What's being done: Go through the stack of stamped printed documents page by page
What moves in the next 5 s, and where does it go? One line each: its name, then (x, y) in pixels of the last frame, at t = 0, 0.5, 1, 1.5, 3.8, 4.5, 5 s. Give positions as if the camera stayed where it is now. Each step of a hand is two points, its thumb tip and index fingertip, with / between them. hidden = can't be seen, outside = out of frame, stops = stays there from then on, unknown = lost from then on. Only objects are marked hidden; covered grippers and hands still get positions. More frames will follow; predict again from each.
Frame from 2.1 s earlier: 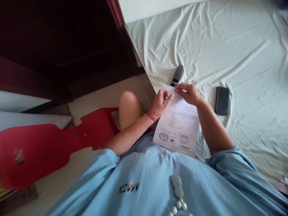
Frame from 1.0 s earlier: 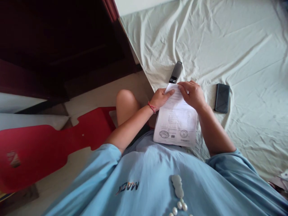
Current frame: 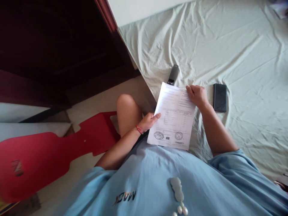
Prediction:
stack of stamped printed documents: (173, 116) (173, 114) (175, 115) (175, 117) (180, 112) (178, 114) (178, 114)
left hand: (163, 114)/(162, 123) (161, 114)/(164, 120) (159, 99)/(163, 100) (168, 103)/(168, 103) (167, 96)/(168, 97) stops
right hand: (186, 86)/(192, 94) (194, 93)/(192, 89) (194, 100)/(190, 101) (191, 100)/(188, 101) (178, 80)/(176, 79) (180, 84)/(169, 81) (180, 87)/(168, 81)

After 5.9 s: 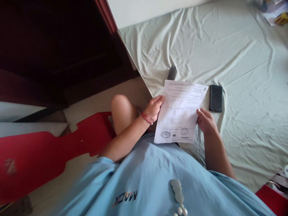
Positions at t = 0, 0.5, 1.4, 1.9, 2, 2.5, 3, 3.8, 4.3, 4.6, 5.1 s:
stack of stamped printed documents: (180, 112) (182, 104) (180, 112) (178, 112) (178, 112) (177, 113) (177, 114) (179, 113) (179, 116) (182, 120) (182, 122)
left hand: (168, 95)/(165, 101) (166, 99)/(171, 102) (164, 115)/(167, 121) (162, 116)/(166, 121) (162, 115)/(166, 120) (159, 105)/(161, 110) (164, 96)/(166, 97) (161, 94)/(165, 96) (167, 93)/(169, 99) (171, 96)/(172, 103) (174, 97)/(173, 105)
right hand: (196, 109)/(192, 107) (193, 107)/(190, 106) (196, 107)/(191, 108) (195, 107)/(190, 109) (196, 107)/(191, 109) (194, 108)/(190, 110) (194, 108)/(190, 110) (198, 106)/(195, 110) (201, 102)/(202, 96) (185, 87)/(177, 81) (176, 92)/(166, 87)

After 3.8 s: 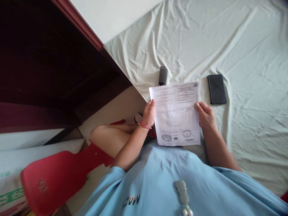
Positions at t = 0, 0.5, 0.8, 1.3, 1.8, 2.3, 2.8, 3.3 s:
stack of stamped printed documents: (176, 115) (177, 118) (179, 122) (180, 125) (180, 126) (183, 125) (180, 126) (177, 123)
left hand: (153, 99)/(159, 99) (158, 98)/(164, 102) (163, 100)/(167, 105) (165, 101)/(168, 107) (165, 102)/(168, 108) (165, 101)/(168, 108) (164, 102)/(167, 109) (161, 98)/(164, 103)
right hand: (195, 104)/(194, 107) (199, 97)/(200, 91) (175, 88)/(166, 82) (168, 94)/(157, 91) (168, 94)/(158, 92) (161, 91)/(166, 95) (158, 91)/(167, 94) (165, 88)/(172, 94)

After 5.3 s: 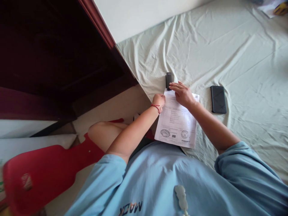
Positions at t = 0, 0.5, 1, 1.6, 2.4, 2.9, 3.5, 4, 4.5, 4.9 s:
stack of stamped printed documents: hidden (178, 119) (178, 119) (178, 119) (179, 127) (183, 124) (184, 122) (184, 122) (176, 121) (172, 118)
right hand: (176, 90)/(167, 88) (169, 88)/(165, 88) (171, 90)/(165, 88) (173, 93)/(165, 88) (182, 99)/(178, 99) (189, 97)/(186, 100) (192, 96)/(189, 100) (192, 96)/(189, 100) (195, 95)/(198, 103) (193, 95)/(193, 94)

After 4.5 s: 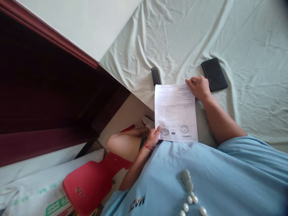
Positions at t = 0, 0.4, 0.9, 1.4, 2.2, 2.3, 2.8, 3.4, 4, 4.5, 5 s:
left hand: (161, 126)/(165, 130) (158, 127)/(163, 129) (160, 126)/(165, 130) (162, 126)/(166, 129) (160, 128)/(166, 130) (160, 128)/(166, 130) (160, 128)/(166, 129) (160, 128)/(165, 129) (161, 127)/(167, 129) (162, 128)/(171, 129) (166, 136)/(170, 143)
right hand: (186, 80)/(192, 87) (183, 82)/(184, 79) (180, 87)/(181, 86) (180, 86)/(183, 85) (181, 86)/(182, 89) (182, 87)/(183, 89) (182, 87)/(183, 89) (182, 87)/(183, 88) (180, 84)/(183, 88) (183, 104)/(186, 106) (187, 104)/(191, 106)

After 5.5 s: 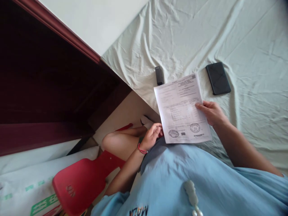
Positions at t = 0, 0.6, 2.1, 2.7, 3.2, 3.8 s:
stack of stamped printed documents: (182, 110) (179, 112) (183, 116) (184, 121) stops
left hand: (160, 127)/(163, 127) (154, 99)/(158, 101) unknown
right hand: (193, 106)/(195, 108) (194, 108)/(193, 109) (202, 93)/(200, 98) (180, 87)/(173, 82) (168, 93)/(162, 93) (165, 96)/(157, 99)

